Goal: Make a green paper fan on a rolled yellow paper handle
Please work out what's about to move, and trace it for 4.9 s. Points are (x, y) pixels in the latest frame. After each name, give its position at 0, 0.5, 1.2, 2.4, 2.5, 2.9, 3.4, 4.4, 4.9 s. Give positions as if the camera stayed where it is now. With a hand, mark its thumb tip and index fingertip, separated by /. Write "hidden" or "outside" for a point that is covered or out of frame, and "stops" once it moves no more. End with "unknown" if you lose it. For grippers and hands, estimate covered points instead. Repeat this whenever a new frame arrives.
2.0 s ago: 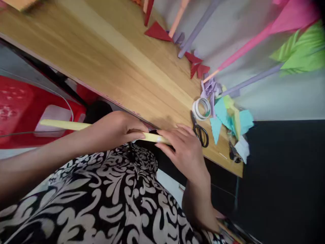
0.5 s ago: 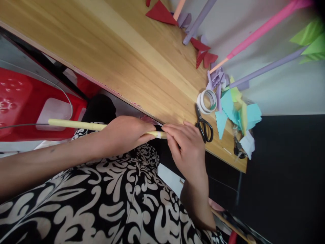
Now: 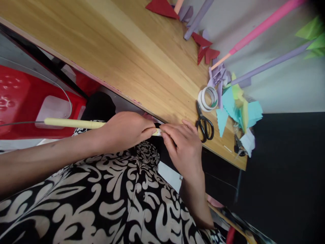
folded yellow paper strip: (154, 131) (154, 133) (152, 130) (170, 116) (174, 107) (170, 83) (177, 71) (171, 69) (169, 64)
left hand: (156, 129)/(145, 137) (156, 130)/(143, 138) (151, 124)/(144, 134) (169, 114)/(168, 120) (172, 105)/(172, 109) (168, 81)/(171, 85) (173, 75)/(175, 79) (168, 72)/(170, 76) (169, 66)/(169, 71)
right hand: (164, 133)/(158, 130) (163, 133)/(156, 132) (159, 143)/(153, 134) (173, 131)/(167, 134) (175, 117)/(168, 121) (179, 85)/(170, 99) (184, 72)/(175, 90) (174, 70)/(170, 84) (173, 66)/(169, 81)

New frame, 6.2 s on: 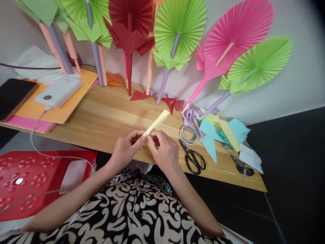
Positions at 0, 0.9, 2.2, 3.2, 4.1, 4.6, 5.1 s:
folded yellow paper strip: (147, 134) (147, 134) (148, 136) (146, 137) (144, 136) (144, 135) (141, 137)
white tape backing strip: hidden (151, 134) (152, 136) (156, 134) (156, 135) (160, 134) (169, 134)
right hand: (150, 136)/(149, 138) (154, 139)/(151, 135) (153, 138)/(150, 138) (160, 135)/(159, 139) (162, 135)/(166, 135) (169, 138)/(165, 134) (179, 137)/(175, 134)

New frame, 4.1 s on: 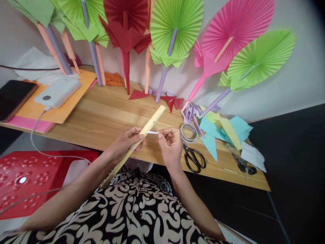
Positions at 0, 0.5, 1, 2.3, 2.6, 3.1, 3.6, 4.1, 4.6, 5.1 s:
folded yellow paper strip: (142, 134) (142, 134) (139, 136) (151, 126) (147, 125) (149, 129) (149, 128) (149, 129) (149, 130) (149, 132)
white tape backing strip: (153, 133) (157, 132) (167, 132) (154, 137) stops
left hand: (146, 135)/(144, 135) (146, 135)/(142, 135) (142, 132)/(145, 136) (150, 128)/(151, 133) (148, 127)/(148, 136) (150, 131)/(156, 130) (150, 133)/(155, 130) (149, 132)/(155, 130) (149, 133)/(156, 132) (149, 135)/(154, 139)
right hand: (160, 133)/(163, 133) (167, 136)/(163, 133) (177, 135)/(173, 132) (141, 148)/(143, 154) (152, 140)/(149, 147) (157, 133)/(152, 130) (155, 132)/(151, 131) (154, 133)/(151, 133) stops

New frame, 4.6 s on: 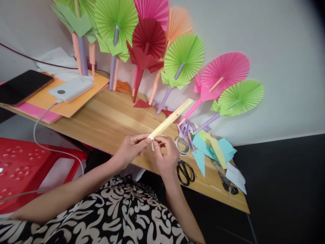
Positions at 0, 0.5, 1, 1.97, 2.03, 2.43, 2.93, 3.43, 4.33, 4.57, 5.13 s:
folded yellow paper strip: (151, 137) (152, 138) (152, 140) (154, 139) (154, 139) (154, 139) (146, 150) (138, 153) (139, 155) (139, 154) (143, 146)
left hand: (152, 139)/(156, 139) (151, 141)/(154, 145) (153, 141)/(152, 149) (155, 141)/(157, 146) (155, 141)/(157, 147) (154, 141)/(157, 142) (144, 152)/(147, 151) unknown
right hand: (155, 141)/(154, 141) (157, 141)/(154, 141) (157, 141)/(154, 141) (157, 142)/(155, 140) (159, 142)/(155, 140) (161, 144)/(157, 141) (152, 151)/(148, 148) (142, 153)/(141, 155) (143, 153)/(142, 155) (141, 156)/(141, 153) (146, 148)/(142, 142)

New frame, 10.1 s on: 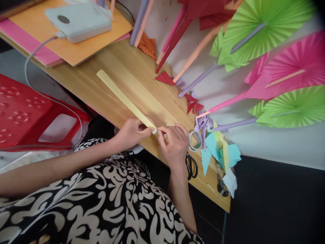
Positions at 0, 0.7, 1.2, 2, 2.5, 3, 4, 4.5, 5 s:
folded yellow paper strip: (153, 129) (154, 130) (154, 130) (154, 130) (153, 130) (154, 129) (161, 130) (148, 135) (137, 114)
left hand: (155, 130)/(155, 131) (155, 129)/(154, 131) (155, 129)/(154, 131) (154, 130)/(155, 131) (154, 129)/(154, 130) (156, 130)/(155, 131) (154, 139)/(150, 143) unknown
right hand: (160, 129)/(157, 132) (163, 130)/(158, 129) (160, 131)/(157, 132) (162, 129)/(158, 130) (159, 131)/(157, 132) (160, 129)/(157, 131) (165, 133)/(161, 130) (154, 134)/(150, 138) (186, 153)/(187, 136)

